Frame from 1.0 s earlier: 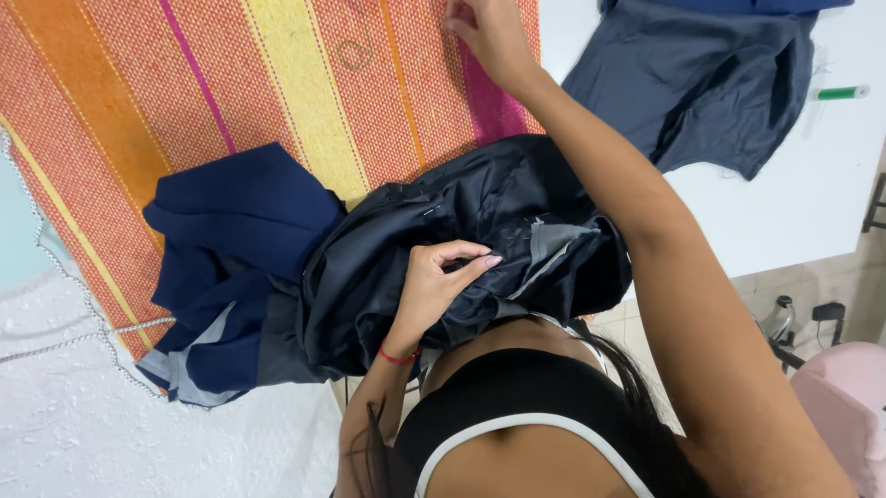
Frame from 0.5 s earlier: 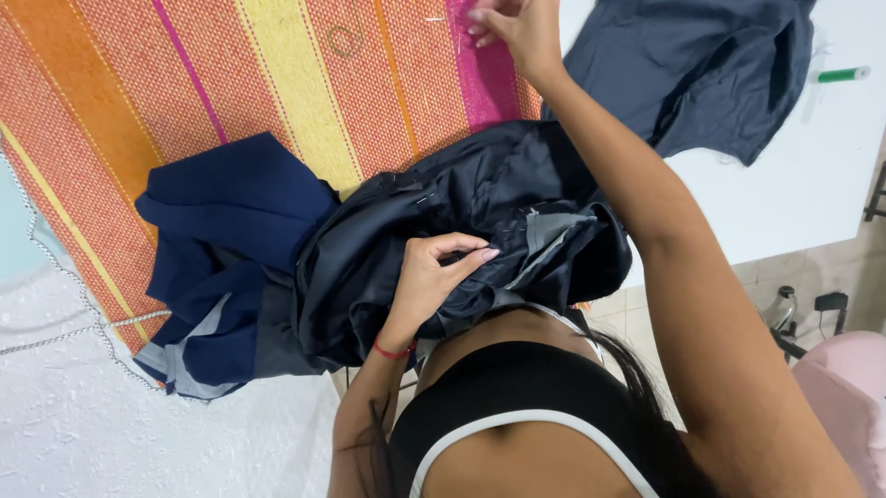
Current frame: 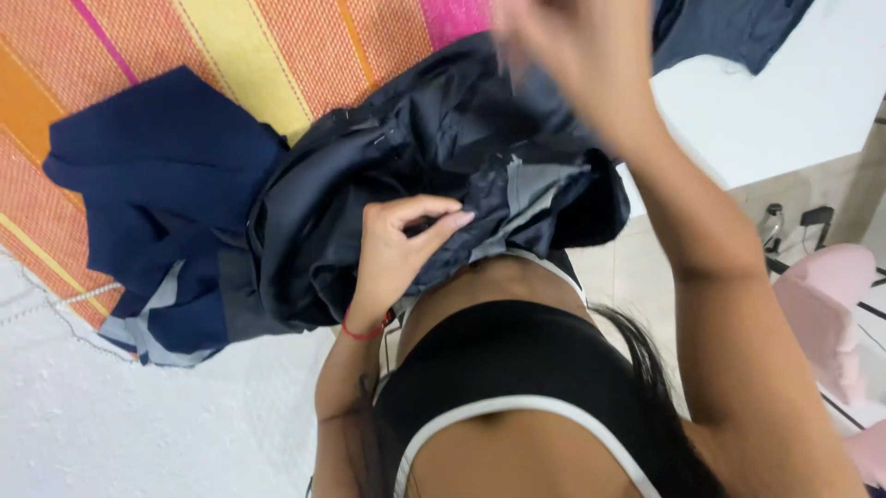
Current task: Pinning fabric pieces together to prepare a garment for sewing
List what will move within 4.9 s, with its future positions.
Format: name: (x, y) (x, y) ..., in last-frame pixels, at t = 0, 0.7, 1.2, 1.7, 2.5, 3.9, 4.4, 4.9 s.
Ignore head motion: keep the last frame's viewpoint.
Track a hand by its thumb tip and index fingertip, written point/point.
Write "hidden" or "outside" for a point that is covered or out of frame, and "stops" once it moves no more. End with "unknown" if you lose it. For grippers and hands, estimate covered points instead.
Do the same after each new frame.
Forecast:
dark satin-lined garment: (415, 173) (461, 184) (461, 194) (458, 198) (451, 207) (434, 175) (418, 153) (415, 157)
left hand: (469, 218)/(466, 205) (492, 255)/(503, 253) (502, 260)/(507, 259) (499, 268)/(502, 260) (495, 277)/(506, 276) (491, 219)/(491, 205) (462, 182)/(456, 187) (475, 190)/(471, 192)
right hand: (507, 6)/(512, 13) (510, 276)/(516, 283) (509, 267)/(512, 269) (512, 276)/(515, 273) (542, 289)/(526, 219) (504, 201)/(509, 190) outside outside

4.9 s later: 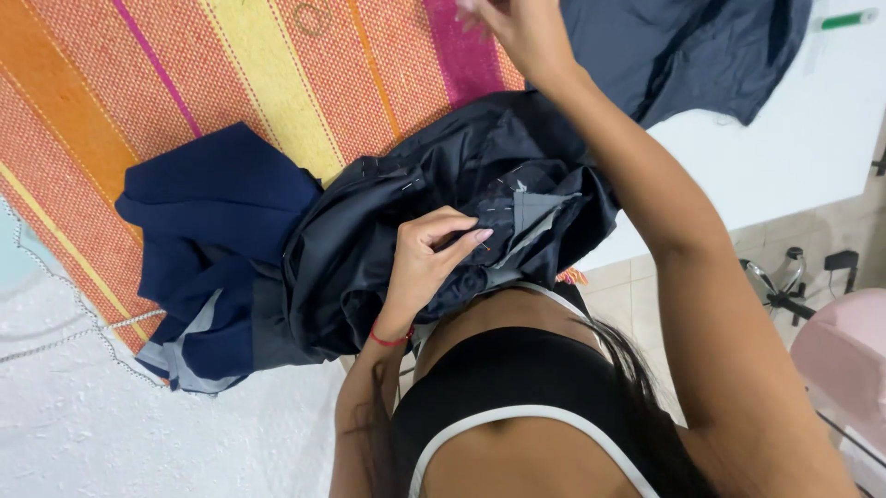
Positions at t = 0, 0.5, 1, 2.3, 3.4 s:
dark satin-lined garment: (436, 205) (461, 234) (510, 272) (516, 286) (494, 252)
silver sewing pin: hidden hidden hidden (546, 314) (511, 291)
left hand: (489, 233)/(485, 235) (502, 272)/(506, 265) (522, 298)/(524, 289) (538, 306)/(546, 310) (514, 287)/(515, 287)
right hand: outside/(471, 18) (538, 278)/(547, 274) (568, 332)/(576, 322) (552, 318)/(555, 314) (521, 296)/(519, 290)

